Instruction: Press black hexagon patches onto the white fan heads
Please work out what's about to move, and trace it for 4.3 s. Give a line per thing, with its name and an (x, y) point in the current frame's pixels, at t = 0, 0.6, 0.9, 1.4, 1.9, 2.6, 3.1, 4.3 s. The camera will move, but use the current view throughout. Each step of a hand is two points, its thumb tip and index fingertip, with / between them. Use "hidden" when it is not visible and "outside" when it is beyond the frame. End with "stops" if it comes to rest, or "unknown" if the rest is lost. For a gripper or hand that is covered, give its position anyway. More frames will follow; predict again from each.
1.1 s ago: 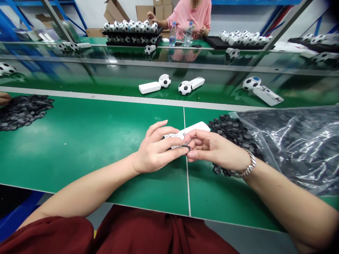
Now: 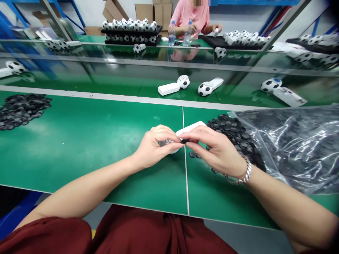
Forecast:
black hexagon patch: (184, 142) (182, 144) (179, 148) (178, 148) stops
left hand: (184, 146)/(182, 145) (179, 158)/(176, 128) (181, 159)/(177, 131) (180, 152)/(177, 132) (178, 150)/(177, 133) (177, 150)/(178, 133) stops
right hand: (190, 144)/(178, 138) (186, 145)/(183, 145) (182, 149)/(181, 149) (181, 148)/(181, 149) (180, 147)/(181, 148) (180, 148)/(181, 149) (180, 147)/(181, 149) (178, 146)/(182, 139)

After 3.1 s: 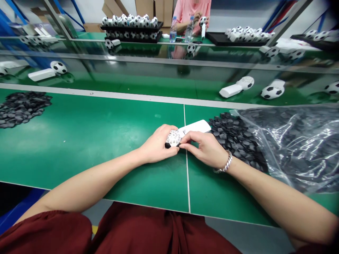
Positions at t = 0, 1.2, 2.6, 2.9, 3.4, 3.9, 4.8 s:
black hexagon patch: (179, 145) (179, 144) (173, 137) (172, 138) (172, 138) stops
left hand: (177, 148)/(179, 132) (176, 147)/(179, 131) (175, 140)/(173, 123) (172, 143)/(172, 123) (172, 143)/(172, 122) (172, 145)/(173, 125) (176, 146)/(171, 118)
right hand: (181, 145)/(183, 147) (179, 144)/(183, 137) (184, 143)/(183, 129) unknown

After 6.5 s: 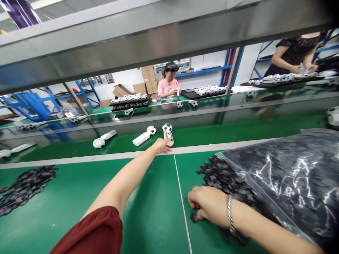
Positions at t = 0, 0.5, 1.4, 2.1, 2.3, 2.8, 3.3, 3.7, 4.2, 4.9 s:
white soccer-ball handheld fan: (168, 135) (236, 159) stops
white soccer-ball handheld fan: (104, 140) (109, 137) hidden (153, 210) (153, 212) (147, 204) (153, 206) stops
black hexagon patch: hidden hidden hidden (186, 192) (185, 187) (181, 189) (178, 195) (173, 208) stops
left hand: (171, 137)/(171, 142) (120, 141)/(109, 135) unknown
right hand: (202, 218)/(195, 211) (213, 217)/(201, 212) (199, 249)/(193, 253) (189, 194)/(186, 195) (187, 189)/(183, 188) (182, 190)/(182, 190) (180, 197)/(180, 197) (176, 208)/(178, 208) (175, 209)/(178, 206) (173, 210)/(171, 186)

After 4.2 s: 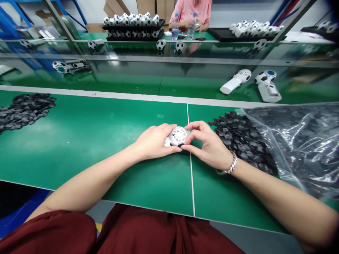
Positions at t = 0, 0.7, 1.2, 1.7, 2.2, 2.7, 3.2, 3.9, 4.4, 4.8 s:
black hexagon patch: (180, 146) (181, 145) (182, 148) (172, 143) (171, 143) (170, 143) (170, 143) (171, 144) hidden hidden
black hexagon patch: hidden hidden hidden hidden (194, 134) (184, 147) (183, 146) (184, 147) (178, 151) (176, 151)
left hand: (181, 149)/(178, 127) (180, 146)/(179, 128) (174, 148)/(180, 130) (164, 137)/(181, 127) (163, 137)/(182, 128) (184, 153)/(182, 128) (182, 150)/(182, 129) (185, 154)/(184, 131) (184, 157)/(186, 135) (182, 157)/(184, 133)
right hand: (184, 147)/(187, 145) (182, 147)/(183, 128) (200, 124)/(200, 121) (212, 123)/(211, 126) (197, 135)/(192, 135) (187, 147)/(187, 147) (184, 146)/(187, 135) (200, 138)/(201, 136) (211, 138)/(208, 139) (206, 136)/(198, 137)

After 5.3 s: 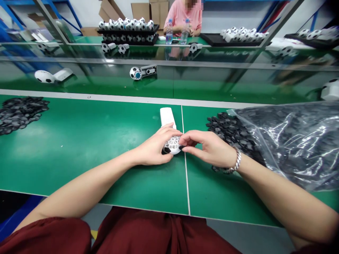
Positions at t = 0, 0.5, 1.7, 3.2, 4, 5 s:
white soccer-ball handheld fan: (170, 133) (170, 132) (171, 132) (175, 135) (180, 135) (182, 134)
black hexagon patch: (181, 147) (179, 149) (179, 149) (173, 153) hidden hidden
left hand: (170, 154)/(184, 137) (180, 155)/(183, 136) (177, 153)/(184, 139) (177, 157)/(184, 141) (174, 156)/(179, 136) (179, 152)/(180, 136)
right hand: (185, 149)/(180, 146) (182, 150)/(183, 150) (179, 149)/(184, 146) (212, 122)/(207, 122) (182, 147)/(182, 147) (180, 146)/(181, 148)

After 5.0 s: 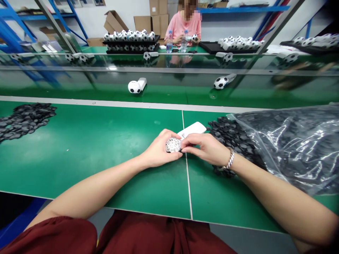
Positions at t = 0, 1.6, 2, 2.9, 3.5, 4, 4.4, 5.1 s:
white soccer-ball handheld fan: (183, 138) hidden (170, 83) stops
white soccer-ball handheld fan: (137, 86) (137, 86) (137, 86) (155, 124) (156, 144) (164, 150) (166, 141) (168, 143)
black hexagon patch: hidden hidden hidden hidden (189, 133) (192, 131) (187, 136) (177, 149)
right hand: (182, 150)/(183, 152) (212, 128)/(212, 127) (217, 126)/(210, 128) (196, 131)/(193, 133) (191, 134)/(188, 134) (192, 133)/(186, 130) (190, 136)/(188, 137) (180, 150)/(181, 143)

